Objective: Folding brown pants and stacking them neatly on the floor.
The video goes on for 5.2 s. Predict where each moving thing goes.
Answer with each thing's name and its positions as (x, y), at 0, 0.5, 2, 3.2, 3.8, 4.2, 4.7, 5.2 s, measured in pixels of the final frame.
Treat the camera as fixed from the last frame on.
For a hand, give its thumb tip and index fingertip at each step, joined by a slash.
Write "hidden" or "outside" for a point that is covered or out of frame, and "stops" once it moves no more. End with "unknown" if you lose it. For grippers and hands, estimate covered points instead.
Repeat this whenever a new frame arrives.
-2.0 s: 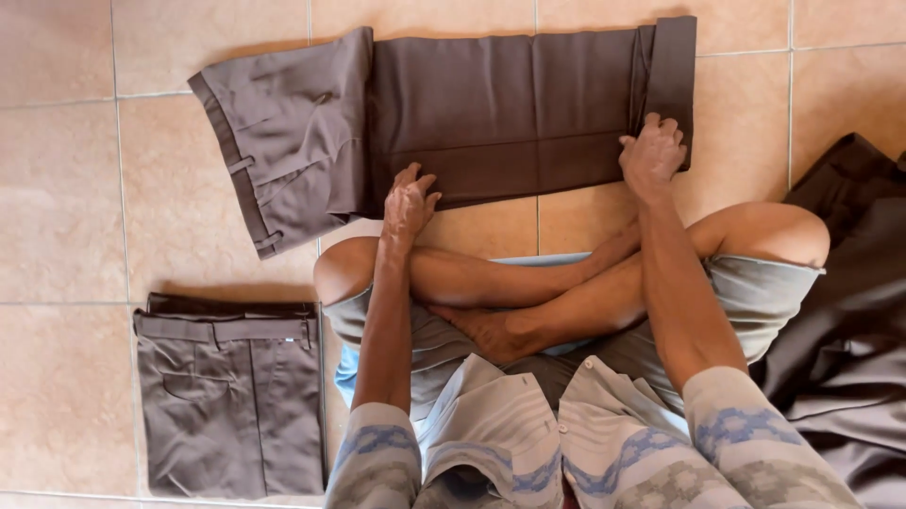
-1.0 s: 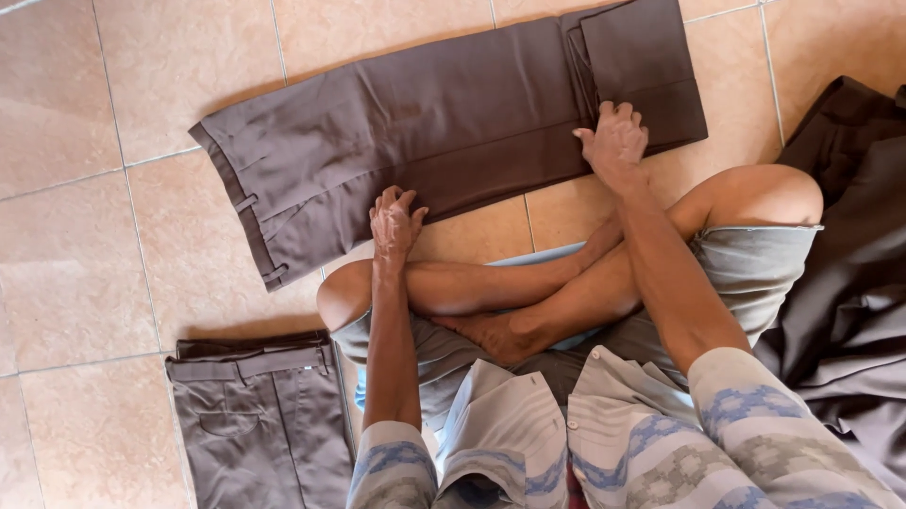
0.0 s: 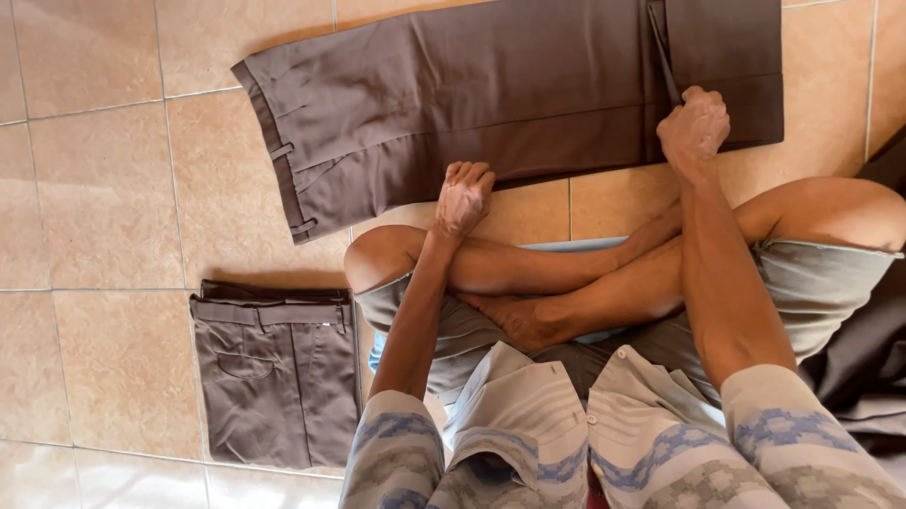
brown pants: (507, 99) (460, 109) (468, 114) (449, 122) (450, 124) (418, 129) (487, 127) (476, 121)
left hand: (488, 179)/(490, 183) (487, 186)/(487, 190) (470, 177)/(466, 178) (499, 182)/(485, 173) (562, 165)/(550, 163) (402, 153)/(386, 149) (471, 179)/(458, 175) (387, 169)/(381, 168)
right hand: (687, 114)/(685, 108) (661, 94)/(660, 86) (667, 119)/(678, 124) (608, 138)/(626, 141) (614, 135)/(625, 156) (591, 153)/(591, 161) (598, 160)/(615, 156) (613, 141)/(609, 160)

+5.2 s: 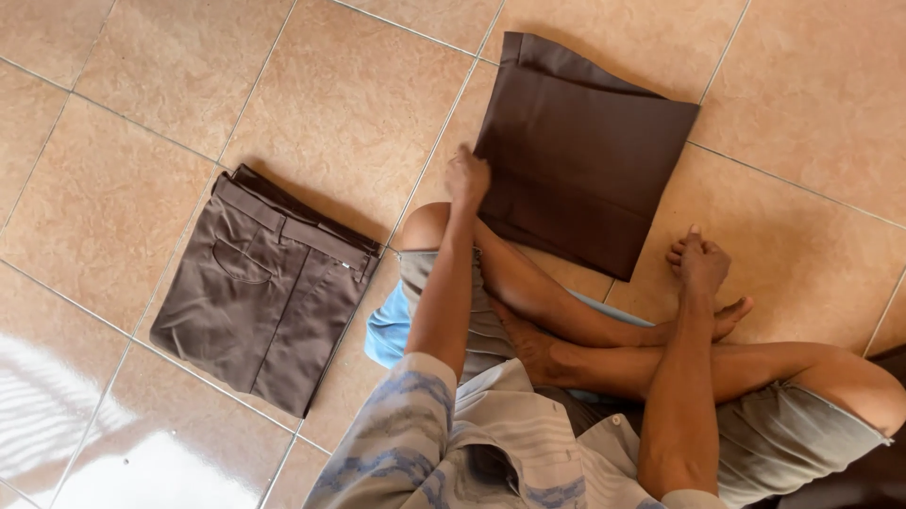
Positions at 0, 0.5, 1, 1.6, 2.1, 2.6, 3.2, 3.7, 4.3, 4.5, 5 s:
brown pants: (583, 156) (591, 160) (599, 163) (593, 165) (602, 159) (593, 76) (640, 176) (647, 165) (656, 170) (640, 154) (640, 163)
left hand: (484, 158)/(478, 155) (494, 179)/(482, 177) (528, 197)/(525, 154) (504, 189)/(489, 172) (513, 177)/(499, 163) (591, 111)/(615, 78) (604, 230)/(602, 218) (608, 261)/(607, 262) (526, 169)/(517, 177) (521, 183)/(517, 188) (517, 182)/(518, 187)
right hand: (698, 226)/(684, 241) (674, 212)/(674, 223) (611, 199)/(648, 172) (630, 202)/(666, 181) (629, 208)/(658, 184) (682, 201)/(652, 184) (667, 218)/(696, 228) (698, 195)/(718, 204) (697, 220)/(729, 218) (710, 199)/(731, 205) (703, 222)/(720, 230)

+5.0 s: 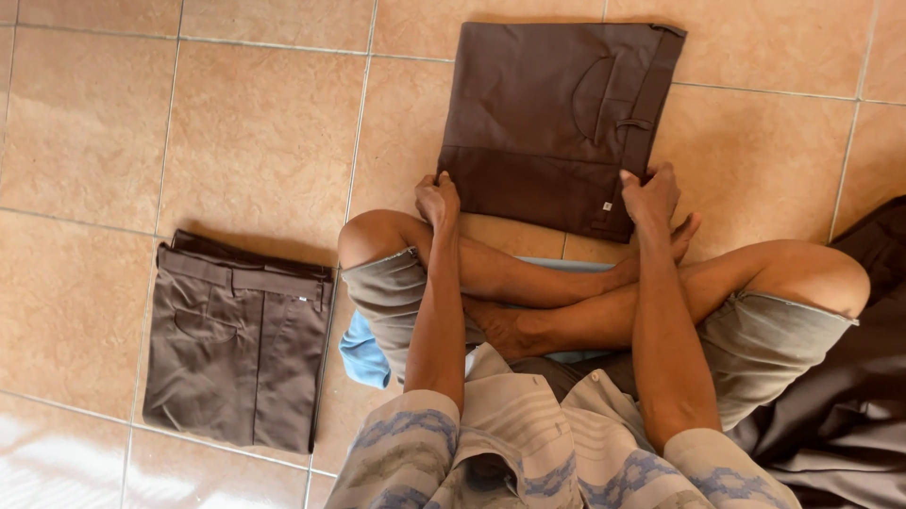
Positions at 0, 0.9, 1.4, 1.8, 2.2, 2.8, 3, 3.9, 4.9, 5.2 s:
brown pants: (558, 127) (567, 122) (565, 125) (569, 126) (569, 129) (573, 129) (574, 128) (488, 161) (238, 477) (200, 476)
left hand: (444, 176)/(447, 181) (509, 156)/(476, 125) (461, 158)/(448, 157) (468, 158)/(447, 157) (474, 153)/(452, 158) (481, 147)/(453, 149) (482, 147)/(451, 147) (397, 189)/(379, 177) outside outside
right hand: (633, 171)/(652, 174) (582, 164)/(622, 135) (627, 160)/(656, 158) (634, 155)/(659, 159) (635, 152)/(662, 159) (637, 151)/(665, 160) (635, 153)/(666, 160) (596, 138)/(604, 127) (288, 405)/(278, 379) (268, 424)/(246, 397)

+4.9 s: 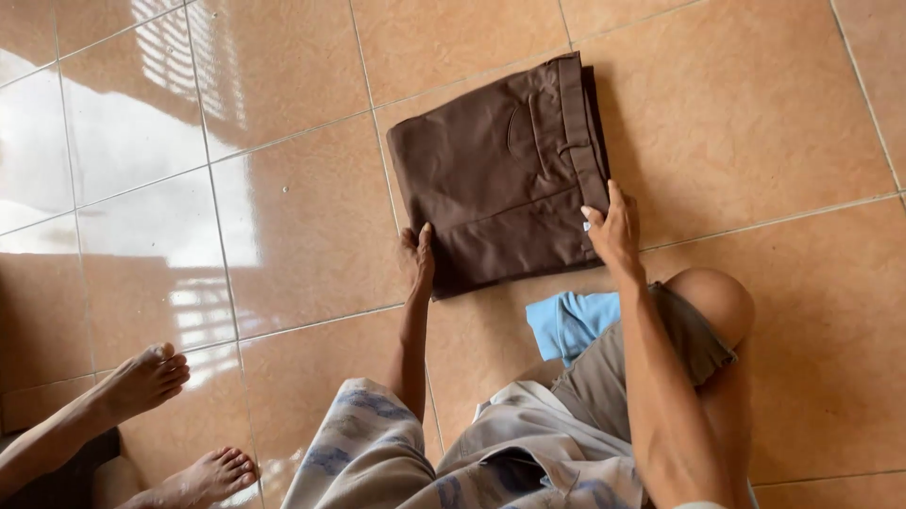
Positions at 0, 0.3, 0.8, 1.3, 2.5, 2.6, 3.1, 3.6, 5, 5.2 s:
brown pants: (495, 177) (500, 151) (550, 141) stops
left hand: (426, 222)/(422, 236) (440, 213)/(418, 194) (434, 218)/(419, 196) (611, 163)/(583, 122) outside outside outside outside outside outside
right hand: (589, 205)/(612, 180) (573, 198)/(599, 164) (563, 196)/(587, 160) (818, 199)/outside outside outside outside outside outside outside

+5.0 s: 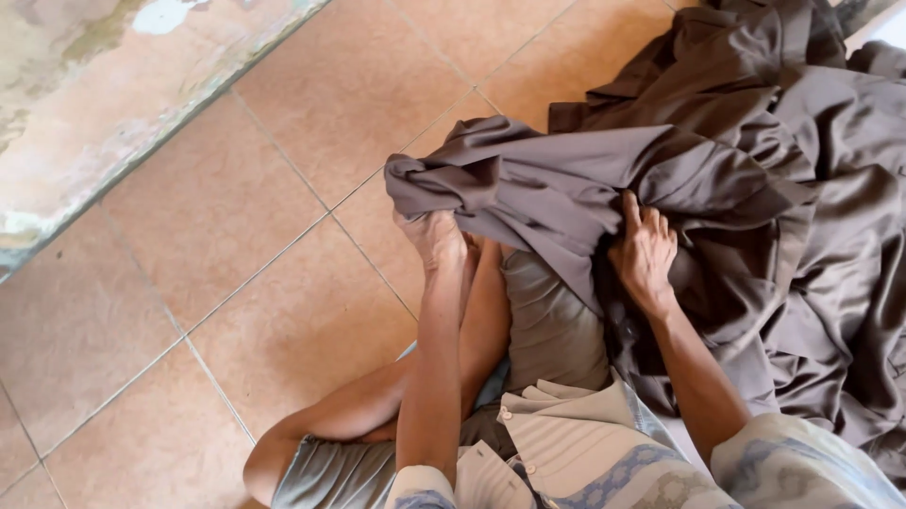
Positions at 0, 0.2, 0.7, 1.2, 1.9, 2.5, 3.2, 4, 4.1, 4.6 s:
brown pants: (623, 191) (568, 171) (367, 190) (347, 258) (310, 295) (314, 313) (325, 303) (295, 323) (298, 323) (321, 311)
left hand: (455, 188)/(435, 174) (404, 200)/(388, 190) (253, 360)/(241, 359) (380, 291)/(322, 286) (346, 330)/(322, 318) (333, 332)/(297, 322) (367, 312)/(367, 310) (360, 322)/(353, 314) (331, 329)/(331, 326) (272, 375)/(282, 374)
right hand: (622, 244)/(634, 189) (612, 190)/(596, 165) (399, 216)/(355, 205) (404, 230)/(430, 167) (414, 257)/(420, 208) (432, 303)/(443, 273) (387, 298)/(390, 287) (382, 303)/(362, 301) (378, 292)/(365, 287) (445, 287)/(430, 280)

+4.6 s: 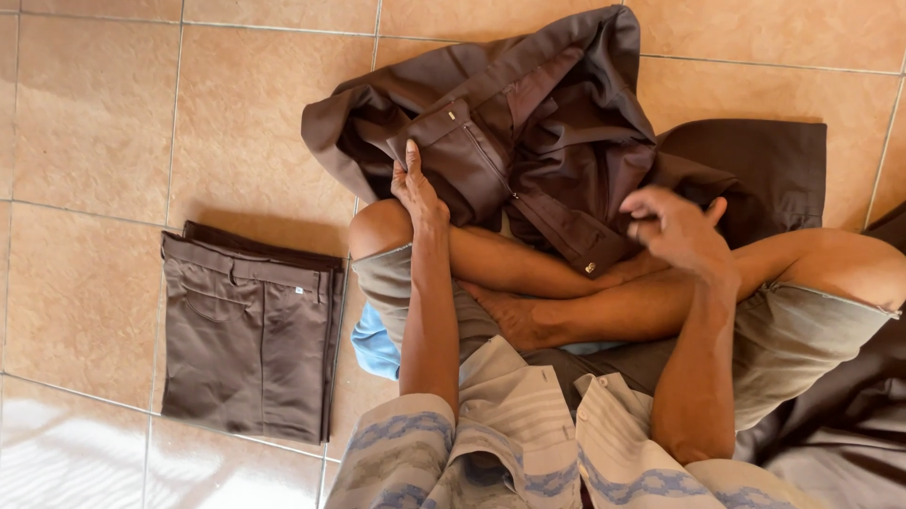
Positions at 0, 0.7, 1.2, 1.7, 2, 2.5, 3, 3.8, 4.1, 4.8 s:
brown pants: (531, 141) (554, 147) (572, 143) (553, 142) (493, 147) (507, 136) (568, 131) (611, 110) (623, 94) (622, 109)
left hand: (409, 145)/(415, 151) (499, 111)/(493, 96) (590, 144)/(586, 137) (586, 186)/(598, 166) (394, 122)/(379, 132) (408, 116)/(392, 116) (541, 49)/(516, 34) (385, 124)/(372, 124) (356, 149)/(345, 144) (346, 153)/(343, 150)
right hand: (637, 227)/(628, 207) (663, 168)/(641, 181) (628, 202)/(632, 193) (618, 192)/(610, 171) (560, 211)/(580, 190) (604, 195)/(614, 158) (511, 189)/(509, 173) (606, 203)/(625, 199) (779, 163)/(797, 160) (715, 187)/(745, 173)

